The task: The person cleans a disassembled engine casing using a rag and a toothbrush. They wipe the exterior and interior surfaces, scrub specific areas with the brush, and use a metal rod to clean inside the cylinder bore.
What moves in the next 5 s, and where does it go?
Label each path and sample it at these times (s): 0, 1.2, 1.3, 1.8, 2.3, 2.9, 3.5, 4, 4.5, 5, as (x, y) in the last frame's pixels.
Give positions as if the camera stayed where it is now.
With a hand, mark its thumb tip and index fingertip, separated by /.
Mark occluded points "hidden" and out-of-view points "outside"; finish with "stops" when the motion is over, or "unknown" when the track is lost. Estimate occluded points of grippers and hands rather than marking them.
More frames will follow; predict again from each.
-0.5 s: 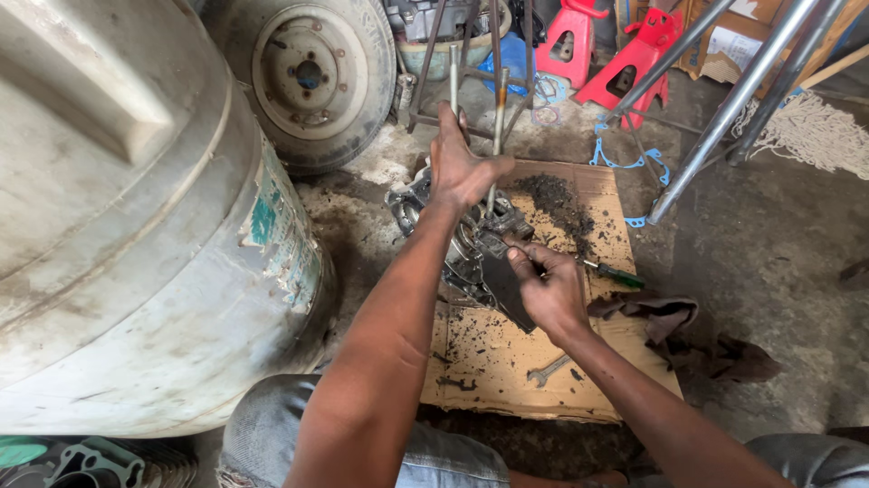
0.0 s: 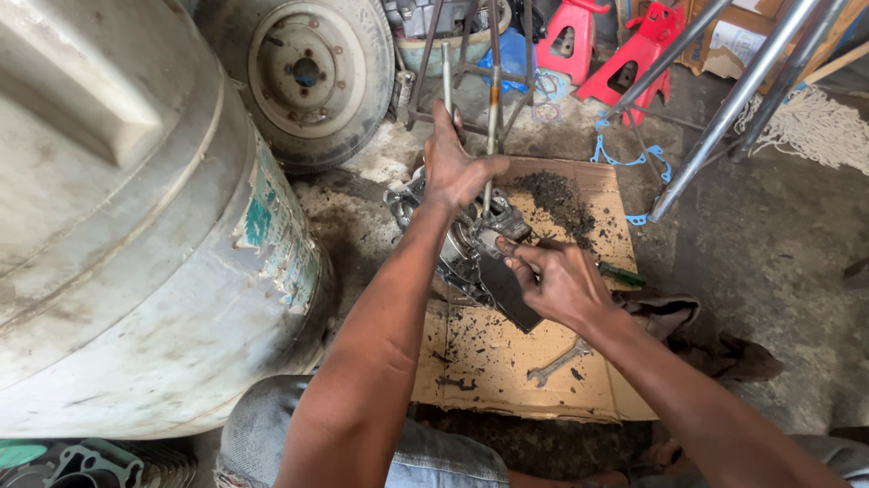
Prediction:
metal engine casing with long studs and black plate: (470, 245) (465, 240) (462, 241) (470, 242) (472, 247) (477, 246) (472, 252) (461, 253) (451, 256) (441, 253)
flat metal scraper blade: (513, 252) (529, 238) (524, 236) (523, 233) (518, 247) (532, 235) (540, 245) (520, 257) (507, 235) (531, 211)
left hand: (501, 163)/(455, 116) (499, 167)/(441, 103) (500, 169)/(433, 99) (506, 169)/(437, 98) (507, 178)/(480, 116) (508, 175)/(466, 107) (481, 187)/(452, 137) (453, 195)/(432, 137) (433, 202)/(410, 149) (414, 207)/(401, 163)
right hand: (523, 264)/(515, 252) (544, 254)/(523, 223) (551, 249)/(529, 219) (567, 248)/(515, 222) (546, 257)/(521, 245) (533, 256)/(524, 235) (543, 259)/(536, 252) (528, 266)/(514, 257) (513, 254)/(507, 257) (509, 223)/(501, 209)

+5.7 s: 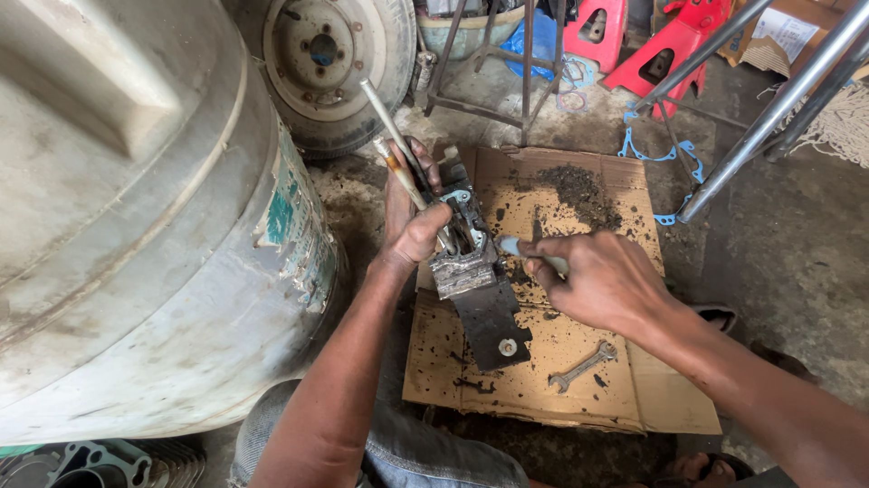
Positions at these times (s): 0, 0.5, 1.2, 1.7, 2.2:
metal engine casing with long studs and black plate: (464, 258) (457, 255) (449, 254) (446, 245) (445, 236)
flat metal scraper blade: (534, 253) (515, 263) (516, 252) (508, 246) (507, 240)
left hand: (439, 207)/(422, 150) (425, 206)/(408, 153) (414, 209)/(396, 152) (413, 199)/(432, 128) (405, 188)/(427, 117)
right hand: (547, 269)/(537, 254) (522, 277)/(515, 263) (515, 271)/(506, 252) (513, 262)/(503, 248) (507, 256)/(499, 248)

